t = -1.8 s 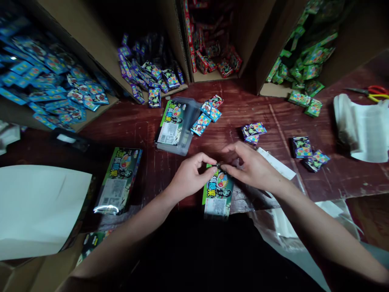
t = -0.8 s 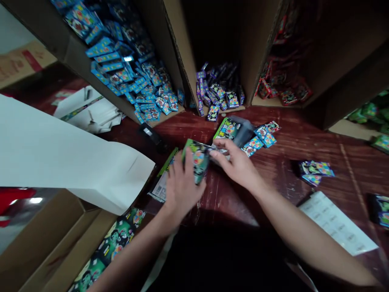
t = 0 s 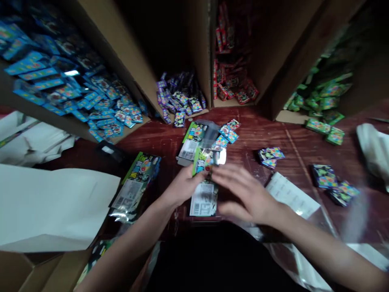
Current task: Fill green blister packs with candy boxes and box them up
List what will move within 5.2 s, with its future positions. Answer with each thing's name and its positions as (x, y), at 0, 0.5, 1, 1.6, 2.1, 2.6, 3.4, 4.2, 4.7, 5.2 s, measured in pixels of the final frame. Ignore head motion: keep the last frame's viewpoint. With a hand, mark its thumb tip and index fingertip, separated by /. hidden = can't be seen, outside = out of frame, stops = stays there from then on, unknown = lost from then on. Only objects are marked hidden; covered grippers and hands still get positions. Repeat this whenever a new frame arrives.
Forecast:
green blister pack: (205, 182) (214, 198) (216, 191) (220, 191) stops
purple candy box: (179, 119) (179, 119) (179, 119) (184, 118) (188, 116) (240, 146) (257, 215) (233, 205) (228, 209) (232, 212)
purple candy box: (272, 153) (272, 153) (272, 153) (272, 153) (272, 153) (268, 151) (274, 222) (263, 172) (258, 151) (258, 151)
blue candy box: (229, 134) (229, 134) (229, 134) (229, 134) (229, 134) (229, 134) (229, 134) (227, 135) (245, 200) (245, 215)
left hand: (210, 171)/(210, 166) (231, 206)/(232, 194) (218, 173)/(217, 172) (178, 121)/(185, 114) (194, 124)/(190, 106) (241, 131)/(241, 140) (261, 233)/(267, 196) (234, 218)/(233, 187) (231, 222)/(230, 192) (231, 225)/(240, 195)
right hand: (218, 210)/(211, 179) (241, 192)/(246, 195) (222, 178)/(221, 181) (232, 146)/(216, 126) (239, 138)/(226, 116) (261, 152)/(272, 145) (274, 246)/(293, 207) (239, 147)/(223, 127) (251, 214)/(251, 181) (245, 233)/(248, 195)

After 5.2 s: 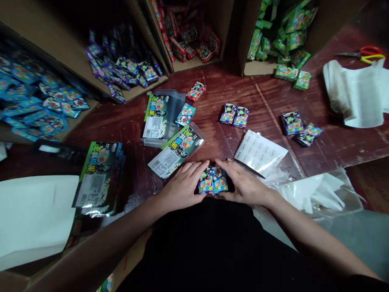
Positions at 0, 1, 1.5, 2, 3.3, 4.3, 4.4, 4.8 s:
green blister pack: (176, 151) (180, 155) (183, 180) (188, 174) (192, 140) (190, 158) stops
blue candy box: (220, 180) (231, 177) (220, 182) (213, 172) (217, 180) (169, 170) (169, 168) (157, 158)
left hand: (207, 192)/(210, 163) (194, 162)/(187, 136) (194, 190)/(198, 159) (191, 187)/(198, 160) (216, 126)/(199, 108) (167, 168)/(162, 157) (165, 166)/(161, 154) (154, 158)/(147, 147)
right hand: (220, 195)/(217, 161) (223, 194)/(237, 147) (216, 193)/(205, 163) (214, 185)/(204, 159) (219, 198)/(222, 161) (197, 166)/(179, 145) (198, 166)/(181, 145) (197, 166)/(184, 142)

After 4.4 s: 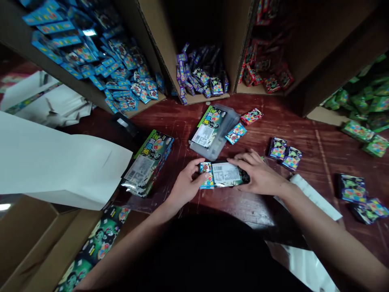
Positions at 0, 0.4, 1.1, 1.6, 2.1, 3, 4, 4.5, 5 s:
green blister pack: (230, 174) (231, 174) (227, 179) (229, 181) (229, 183) (226, 175) (230, 169) (230, 167) (223, 171)
blue candy box: (206, 175) (200, 162) (200, 178) (200, 183) (200, 180) hidden hidden hidden hidden
red candy box: (252, 116) (252, 116) (252, 116) (252, 116) (252, 116) (248, 114) (251, 177) (243, 173) hidden
green candy box: (377, 146) (377, 146) (377, 146) (377, 146) (377, 146) (377, 146) (377, 146) (377, 146) (321, 160)
left hand: (209, 175)/(206, 161) (203, 164)/(198, 150) (202, 172)/(203, 168) (201, 174)/(203, 171) (202, 171)/(204, 164) (244, 198)/(252, 163) (250, 180)/(261, 160) (245, 174)/(256, 166) (234, 182)/(240, 156)
right hand: (236, 187)/(227, 160) (236, 187)/(233, 160) (233, 192)/(230, 164) (234, 195)/(234, 166) (235, 196)/(231, 168) (246, 116)/(260, 104) (262, 185)/(262, 161) (348, 140)/(386, 116) (325, 153)/(334, 158)

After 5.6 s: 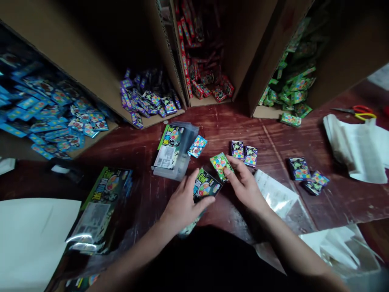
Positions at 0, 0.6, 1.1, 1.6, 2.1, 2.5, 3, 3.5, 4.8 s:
green blister pack: (199, 199) (199, 201) (207, 193) (208, 193) (199, 197) (201, 202) (200, 206) (206, 206) (235, 210)
green candy box: (222, 165) (234, 169) (220, 162) (219, 166) hidden hidden hidden hidden hidden
left hand: (209, 195)/(198, 168) (205, 184)/(207, 173) (206, 175)/(206, 165) (206, 178)/(205, 169) (195, 186)/(184, 165) (196, 190)/(193, 176) (192, 177)/(194, 174) (201, 180)/(200, 178) (246, 185)/(248, 183)
right hand: (228, 170)/(226, 156) (228, 160)/(221, 165) (208, 158)/(205, 156) (209, 159)/(205, 157) (205, 186)/(199, 177) (210, 183)/(212, 168) (211, 182)/(208, 174) (214, 178)/(213, 181) (275, 181)/(268, 173)

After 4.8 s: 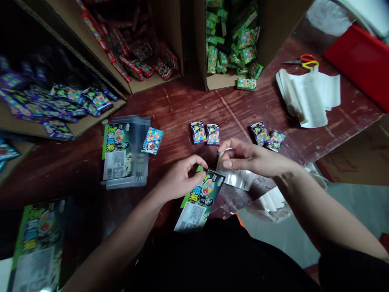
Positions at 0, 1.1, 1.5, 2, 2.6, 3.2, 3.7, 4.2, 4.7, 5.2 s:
green blister pack: (199, 202) (189, 205) (161, 177) (179, 209) (185, 216) (181, 218) (182, 215) (186, 215) (189, 211) (138, 215)
left hand: (207, 172)/(209, 169) (191, 181)/(193, 171) (133, 175)/(125, 165) (159, 212)/(144, 191) (173, 215)/(164, 194) (164, 196)/(165, 193) (169, 200)/(169, 194) (176, 196)/(177, 191) (176, 194)/(178, 187) (145, 240)/(99, 208)
right hand: (226, 163)/(221, 155) (201, 182)/(204, 148) (199, 187)/(222, 147) (184, 195)/(196, 142) (189, 198)/(193, 161) (178, 193)/(183, 153) (186, 187)/(188, 151) (182, 194)/(186, 194) (181, 188)/(180, 180) (124, 196)/(128, 189)

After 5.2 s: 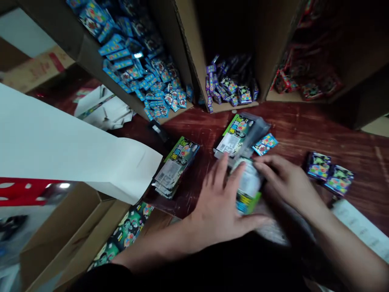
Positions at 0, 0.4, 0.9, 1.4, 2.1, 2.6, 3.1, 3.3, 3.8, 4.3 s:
green blister pack: (246, 187) (173, 162) (170, 149) stops
green blister pack: (235, 136) (235, 136) (249, 184) (255, 208) (275, 193) (275, 193) (275, 193) (275, 193) (266, 180) (236, 179)
purple candy box: (318, 165) (318, 165) (318, 165) (318, 165) (318, 165) (319, 160) (311, 152) (324, 149) outside (301, 199)
blue candy box: (265, 144) (265, 144) (265, 144) (265, 144) (265, 144) (294, 151) (292, 147) (313, 143) (380, 169) (279, 188)
left hand: (260, 210)/(246, 164) (201, 160)/(195, 139) (269, 178)/(271, 166) (284, 221)/(279, 202) (265, 157)/(254, 133) (294, 146)/(317, 148) (293, 158)/(310, 126) (296, 155)/(344, 143) (284, 202)/(295, 173) (248, 198)/(249, 168)
right hand: (256, 167)/(252, 164) (227, 165)/(230, 149) (277, 196)/(278, 165) (311, 215)/(306, 219) (322, 177)/(340, 153) (316, 174)/(318, 146) (298, 163)/(311, 127) (310, 157)/(328, 122) (361, 194)/outside (288, 206)/(290, 172)

